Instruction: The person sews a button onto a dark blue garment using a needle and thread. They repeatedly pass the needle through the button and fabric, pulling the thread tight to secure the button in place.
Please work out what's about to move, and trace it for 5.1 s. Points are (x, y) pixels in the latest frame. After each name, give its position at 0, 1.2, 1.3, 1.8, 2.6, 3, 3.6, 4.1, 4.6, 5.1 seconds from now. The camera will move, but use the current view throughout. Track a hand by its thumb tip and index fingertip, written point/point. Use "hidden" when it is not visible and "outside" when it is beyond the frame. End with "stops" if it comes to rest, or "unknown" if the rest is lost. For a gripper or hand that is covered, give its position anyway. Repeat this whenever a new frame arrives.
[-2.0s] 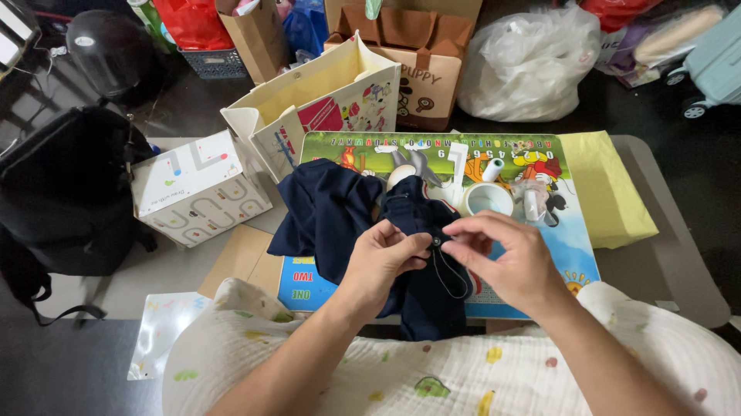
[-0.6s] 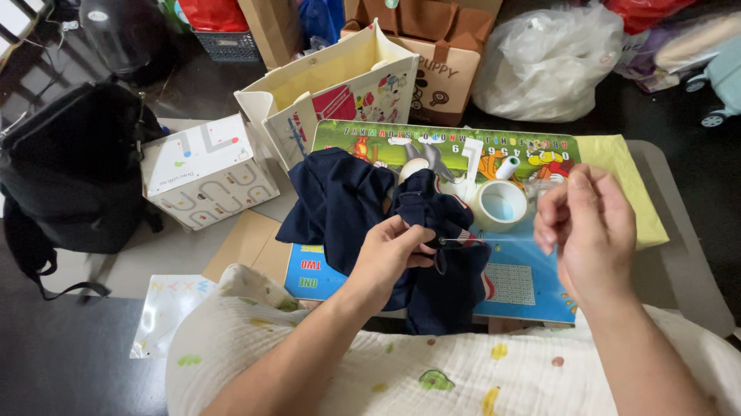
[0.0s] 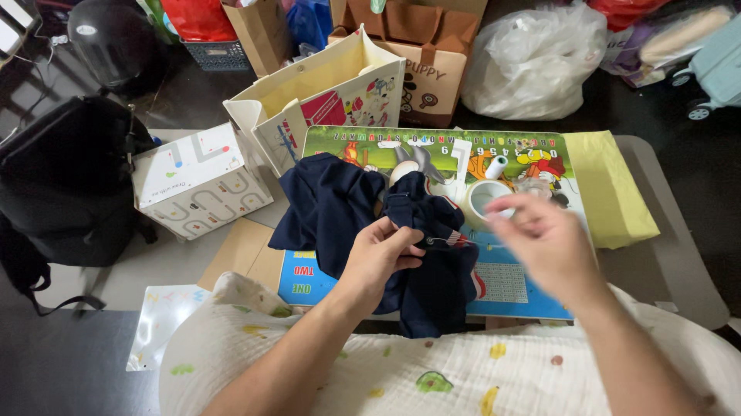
sewing needle with white thread: (491, 215) (442, 238) (442, 236) (443, 225) (471, 226) (465, 239) (466, 239) (452, 232) (447, 231) (445, 234)
left hand: (417, 229)/(415, 235) (427, 233)/(423, 233) (427, 233)/(423, 227) (415, 223)/(419, 236) (423, 227)/(427, 233) (423, 228)/(426, 233) (423, 228)/(427, 233) stops
right hand: (492, 220)/(487, 207) (456, 240)/(445, 245) (456, 238)/(445, 243) (467, 230)/(457, 231) (476, 219)/(479, 215) (476, 222)/(479, 212) (483, 223)/(489, 218) (464, 230)/(470, 226) (454, 239)/(467, 236) (454, 240)/(461, 230)

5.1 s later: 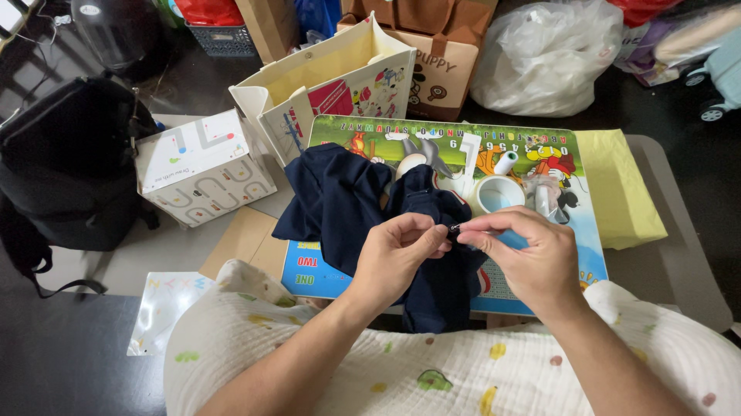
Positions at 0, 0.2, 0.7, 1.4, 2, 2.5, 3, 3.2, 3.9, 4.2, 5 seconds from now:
left hand: (440, 229)/(441, 233) (439, 228)/(441, 232) (438, 228)/(440, 234) (440, 235)/(434, 233) (451, 243)/(445, 223) (454, 243)/(446, 226) (441, 245)/(449, 206) (454, 236)/(454, 200) (458, 248)/(454, 241) (460, 251)/(456, 244) (440, 228)/(443, 231)
right hand: (466, 236)/(473, 227) (480, 225)/(481, 217) (469, 234)/(471, 226) (464, 236)/(466, 228) (474, 217)/(468, 226) (471, 221)/(459, 227) (476, 223)/(459, 222) (477, 227)/(460, 225) (475, 222)/(460, 230) (474, 226)/(462, 233) (455, 239)/(463, 226)

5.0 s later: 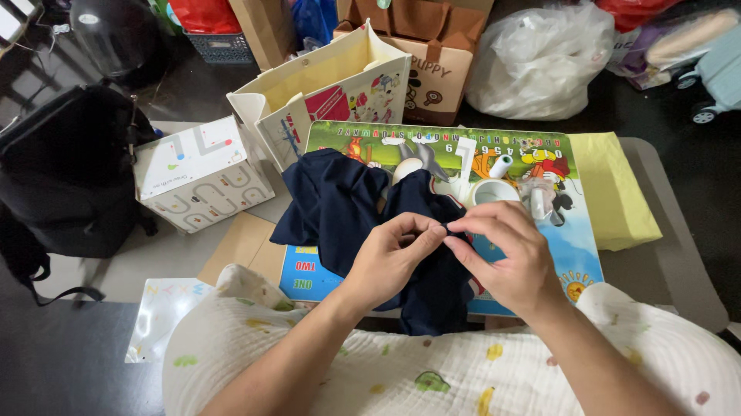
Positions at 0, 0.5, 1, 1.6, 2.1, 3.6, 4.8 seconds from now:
sewing needle with white thread: (447, 231) (627, 184) outside (463, 235) (455, 237) (647, 171) (453, 208)
small dark button: (446, 229) (434, 223) (445, 228) (449, 231) (439, 225) (391, 199) (446, 202)
left hand: (438, 231)/(441, 234) (425, 222)/(427, 229) (434, 228)/(434, 233) (438, 229)/(442, 233) (428, 221)/(435, 225) (384, 199)/(390, 204) (433, 202)/(438, 204)
right hand: (452, 242)/(460, 229) (646, 166)/(627, 184) outside/(727, 173) (460, 247)/(469, 229) (475, 257)/(467, 255) (661, 169)/(654, 168) (459, 217)/(462, 204)

